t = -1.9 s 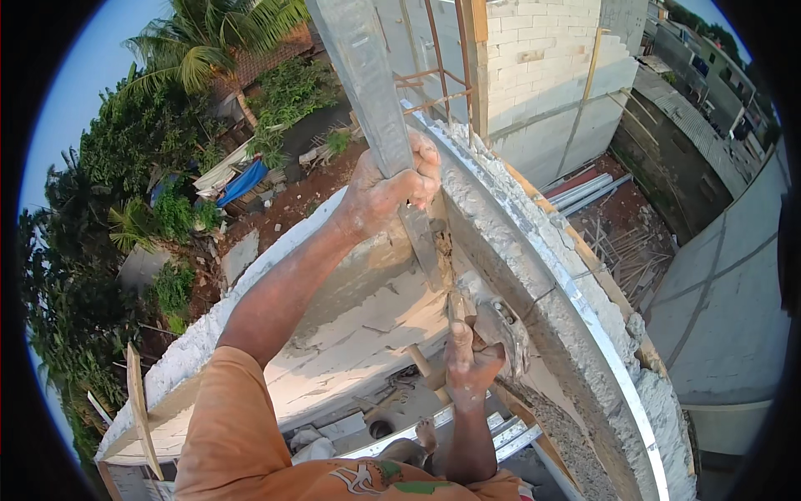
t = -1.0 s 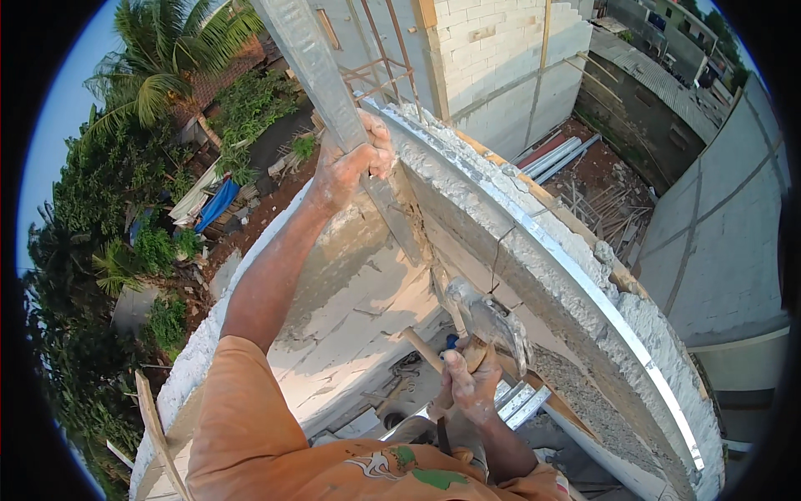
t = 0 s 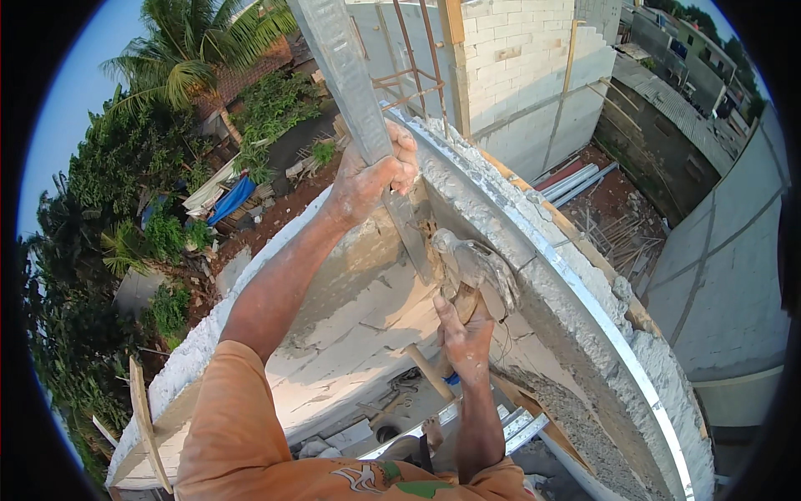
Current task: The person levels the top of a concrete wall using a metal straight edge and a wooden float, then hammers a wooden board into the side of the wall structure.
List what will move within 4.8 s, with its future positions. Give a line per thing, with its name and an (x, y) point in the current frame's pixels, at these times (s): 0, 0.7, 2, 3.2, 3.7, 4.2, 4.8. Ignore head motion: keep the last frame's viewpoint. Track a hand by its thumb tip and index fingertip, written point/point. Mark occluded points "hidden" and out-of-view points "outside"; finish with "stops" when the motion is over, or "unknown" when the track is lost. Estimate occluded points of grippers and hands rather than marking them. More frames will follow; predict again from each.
claw hammer with wooden handle: (468, 296) (489, 309) (481, 296) (494, 402) (497, 405) (505, 412) (501, 425)
left hand: (405, 167)/(405, 143) (406, 163)/(405, 139) (407, 165)/(406, 141) (374, 170)/(350, 124) (428, 268)/(432, 261) (424, 264)/(428, 258) (463, 304)/(471, 299)
right hand: (449, 301)/(452, 311) (459, 304)/(461, 315) (447, 295)/(458, 302) (471, 409)/(478, 407) (474, 413)/(486, 404) (489, 419)/(498, 431) (488, 436)/(503, 435)

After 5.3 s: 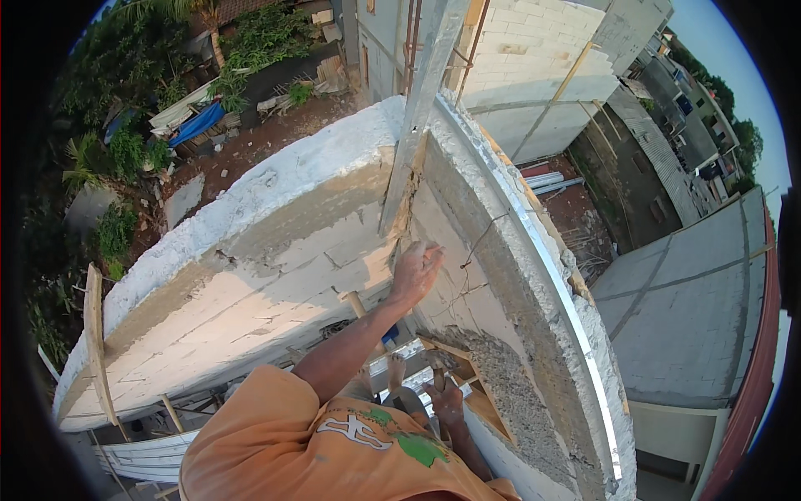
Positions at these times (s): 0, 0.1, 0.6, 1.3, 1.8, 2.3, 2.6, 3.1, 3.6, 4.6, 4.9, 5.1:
claw hammer with wooden handle: (439, 380) (441, 377) (448, 366) (440, 345) (403, 346) (277, 353) (161, 349) (75, 382) (80, 383) (104, 379) (80, 378) (93, 379)
short wooden board: (96, 341) (96, 341) (96, 341) (96, 341) (97, 346) (104, 362) (109, 371) (114, 363) (117, 370) (114, 352) (115, 357) (114, 362)
left hand: (442, 249)/(440, 257) (423, 241)/(418, 238) (473, 273)/(475, 254) (277, 306)/(283, 296) (106, 414)/(110, 397) (132, 409)/(128, 402) (134, 416)/(131, 406) (130, 398)/(127, 393) (130, 401)/(126, 395) (130, 395)/(125, 384) stops
right hand: (423, 388)/(437, 391) (426, 386)/(437, 392) (439, 378)/(453, 377) (424, 367)/(438, 361) (400, 364)/(414, 355) (283, 375)/(295, 362) (169, 374)/(176, 355) (87, 403)/(82, 377) (93, 404)/(85, 378) (111, 387)/(100, 366) (90, 396)/(82, 369) (103, 394)/(94, 370)

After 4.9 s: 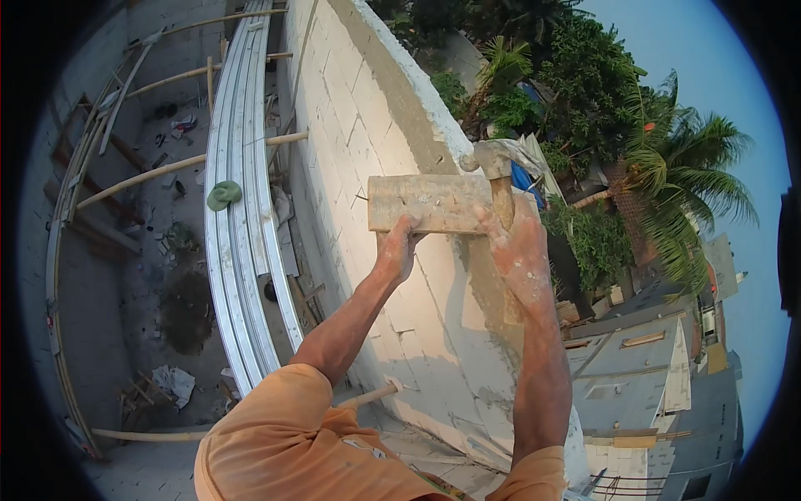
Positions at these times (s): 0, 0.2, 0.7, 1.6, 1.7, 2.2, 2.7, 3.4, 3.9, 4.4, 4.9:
claw hammer with wooden handle: (502, 200) (480, 209) (504, 197) (479, 244) (479, 266) (520, 314) (503, 385) (443, 388) (426, 374) (419, 374) (410, 372)
short wooden board: (451, 204) (448, 203) (441, 203) (450, 204) (452, 207) (445, 217) (374, 287) (399, 356) (397, 360) (394, 361) (382, 359)
left hand: (415, 217)/(420, 203) (414, 213)/(416, 198) (407, 214)/(405, 198) (411, 211)/(412, 200) (411, 212)/(416, 204) (399, 209)/(406, 199) (318, 253)/(331, 236) (395, 333)/(409, 322) (394, 328)/(390, 327) (369, 351)/(369, 344) (351, 349)/(356, 345)
right hand: (481, 210)/(502, 203) (463, 222)/(485, 213) (470, 208)/(497, 204) (457, 250)/(473, 244) (457, 273)/(471, 267) (502, 306)/(510, 304) (510, 366)/(507, 358) (442, 385)/(435, 361) (417, 371)/(415, 356) (412, 366)/(407, 362) (400, 366)/(395, 358)

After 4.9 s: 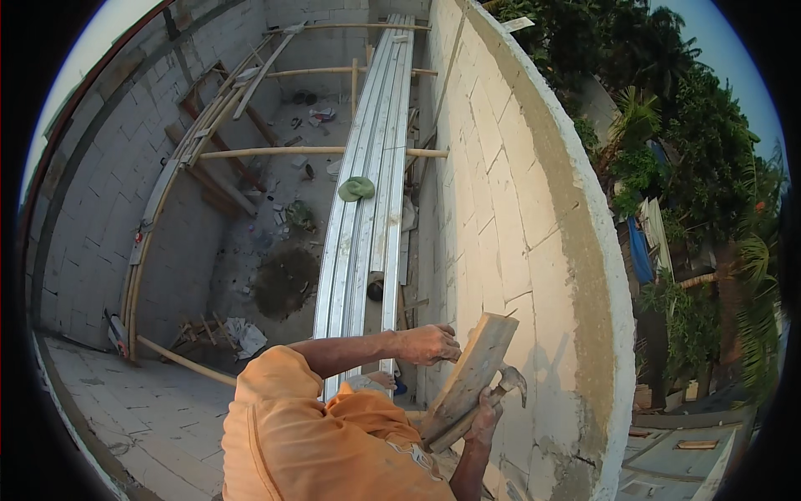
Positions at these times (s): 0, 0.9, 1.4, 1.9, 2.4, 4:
claw hammer with wooden handle: (491, 400) (493, 396) (479, 376) (476, 387) (510, 382) (461, 419)
short wooden board: (472, 378) (493, 382) (479, 382) (481, 381) (466, 339) (479, 347)
small metal nail: hidden (473, 365) (480, 363) (486, 361) (494, 358) (507, 361)
left hand: (449, 359)/(455, 358) (476, 343)/(490, 325) (482, 359)/(490, 335) (482, 374)/(498, 360) (464, 330)/(471, 315) (463, 368)/(465, 357)
right hand: (485, 391)/(482, 382) (498, 382)/(482, 378) (488, 380)/(468, 373) (486, 379)/(470, 372) (511, 371)/(504, 370) (448, 420)/(456, 422)

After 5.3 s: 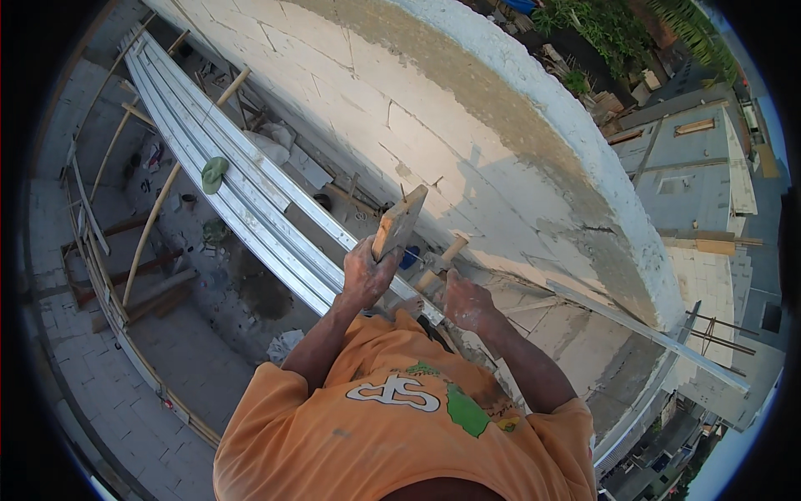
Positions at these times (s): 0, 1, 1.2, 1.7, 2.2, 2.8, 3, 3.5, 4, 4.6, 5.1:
claw hammer with wooden handle: (448, 281) (441, 319) (450, 311) (465, 292) (494, 336) (481, 347) (481, 347) (482, 349) (480, 345) (473, 346) (470, 345)
short wooden board: (397, 228) (457, 254) (466, 257) (445, 250) (416, 208) (490, 22) (501, 30) (490, 26) (493, 25) (480, 23) (475, 48)
left hand: (394, 255)/(386, 242) (408, 260)/(404, 251) (410, 256)/(406, 246) (405, 248)/(396, 239) (357, 192)/(354, 185) outside outside outside outside outside outside
right hand: (448, 301)/(455, 284) (438, 316)/(443, 305) (451, 307)/(465, 288) (461, 317)/(475, 300) (485, 347)/(496, 340) (470, 347)/(478, 343) (471, 349)/(479, 344) (473, 351)/(478, 351) (470, 348)/(474, 345) (465, 346)/(471, 343) (461, 345)/(467, 341)

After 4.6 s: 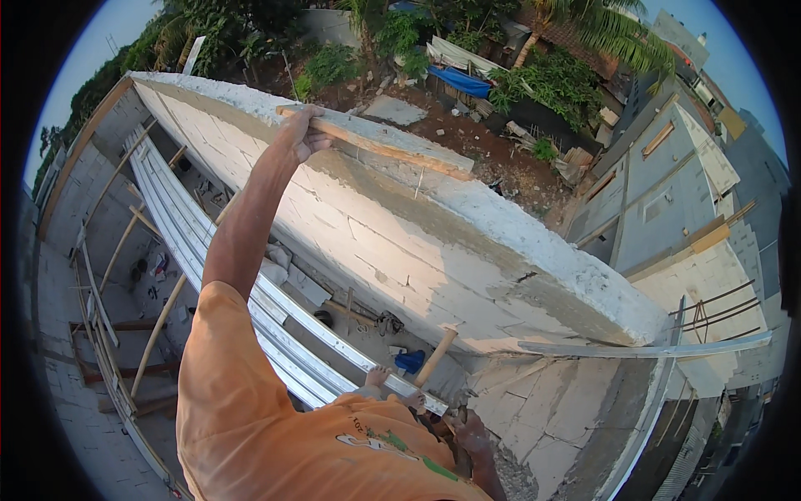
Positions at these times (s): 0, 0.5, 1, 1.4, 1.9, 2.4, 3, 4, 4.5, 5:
claw hammer with wooden handle: (461, 418) (459, 419) (460, 420) (467, 414) (459, 420) (498, 415) (492, 444) (485, 445) (486, 442) (500, 443)
short wooden board: (378, 140) (380, 162) (393, 164) (387, 160) stops
small metal nail: hidden hidden hidden hidden hidden (490, 354) (517, 328) (540, 339) (549, 345) (552, 347)
left hand: (320, 111)/(323, 116) (328, 127)/(323, 129) (308, 135)/(310, 147) (424, 337)/(428, 324) (456, 372)/(470, 376) (488, 369)/(487, 364) (529, 338)/(527, 342) (555, 336)/(563, 337) (558, 344)/(564, 343) (560, 348)/(563, 348)
right hand: (452, 419)/(460, 417) (449, 420)/(456, 416) (452, 418)/(458, 418) (457, 420)/(462, 410) (452, 424)/(461, 417) (488, 412)/(487, 410) (484, 437)/(487, 436) (479, 440)/(484, 440) (479, 436)/(482, 437) (496, 436)/(499, 440)

